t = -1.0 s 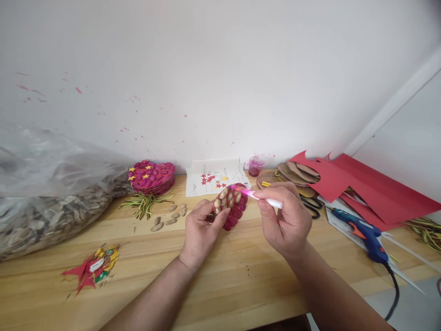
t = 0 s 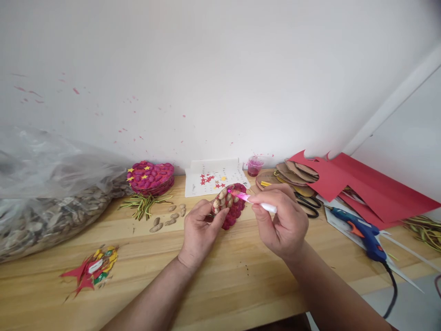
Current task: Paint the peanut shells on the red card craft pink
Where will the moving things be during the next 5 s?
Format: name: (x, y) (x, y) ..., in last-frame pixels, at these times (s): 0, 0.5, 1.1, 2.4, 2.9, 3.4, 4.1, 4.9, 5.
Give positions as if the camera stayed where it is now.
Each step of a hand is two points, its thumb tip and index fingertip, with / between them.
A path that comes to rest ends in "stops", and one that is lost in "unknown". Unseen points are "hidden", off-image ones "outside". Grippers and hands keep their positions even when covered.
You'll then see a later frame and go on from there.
white paintbrush with pink tip: (253, 200) (256, 200) (260, 196) (260, 195) (261, 194) (260, 196) (258, 194) (256, 195) (254, 196)
left hand: (226, 210)/(220, 223) (226, 209)/(222, 221) (226, 209)/(222, 221) (227, 209)/(224, 216) (228, 209)/(224, 217) (228, 210)/(223, 217) (227, 208)/(226, 208) stops
right hand: (256, 203)/(252, 201) (257, 202)/(252, 200) (262, 200)/(257, 198) (262, 199)/(258, 195) (262, 198)/(259, 194) (262, 198)/(259, 195) (262, 197)/(257, 193) (259, 197)/(254, 193) (256, 199)/(251, 195)

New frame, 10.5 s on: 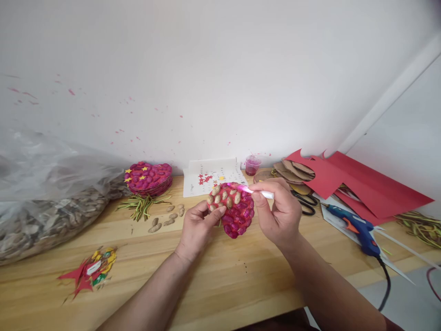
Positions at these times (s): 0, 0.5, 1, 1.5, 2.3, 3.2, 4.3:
white paintbrush with pink tip: (253, 191) (250, 191) (247, 193) (275, 155) (256, 155) (246, 189) (246, 194)
right hand: (256, 193)/(251, 189) (253, 193)/(248, 191) (251, 194)/(246, 191) (275, 153)/(273, 154) (254, 152)/(256, 156) (251, 188)/(247, 186) (249, 195)/(245, 194)

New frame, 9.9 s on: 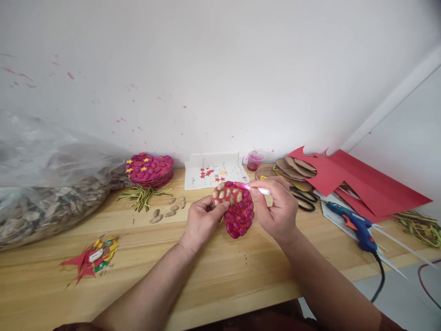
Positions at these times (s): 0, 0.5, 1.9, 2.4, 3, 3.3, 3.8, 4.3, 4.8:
round red card craft with peanut shells: (236, 208) (234, 203) (224, 187) stops
left hand: (232, 202)/(224, 212) (231, 204)/(225, 215) (220, 195)/(219, 206) (220, 195)/(222, 204) (221, 196)/(223, 205) (220, 196)/(223, 200) (221, 195)/(224, 199) (220, 195)/(224, 198) (220, 195)/(222, 203)
right hand: (255, 190)/(251, 188) (259, 196)/(254, 193) (248, 195)/(242, 192) (250, 192)/(245, 189) (248, 194)/(243, 193) (252, 190)/(247, 188) (248, 193)/(243, 191) (250, 191)/(245, 190) (252, 188)/(248, 186)

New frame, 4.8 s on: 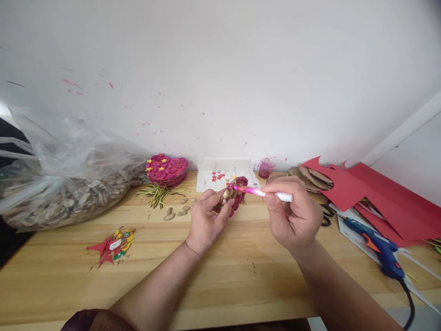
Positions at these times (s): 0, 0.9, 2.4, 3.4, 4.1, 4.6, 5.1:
round red card craft with peanut shells: (236, 194) (236, 197) (238, 196) (239, 196) (238, 197) (239, 199) (242, 201)
left hand: (231, 199)/(233, 207) (232, 199)/(230, 210) (232, 201)/(231, 212) (233, 200)/(229, 214) (233, 200)/(228, 215) (233, 200)/(229, 211) (236, 201)/(231, 209)

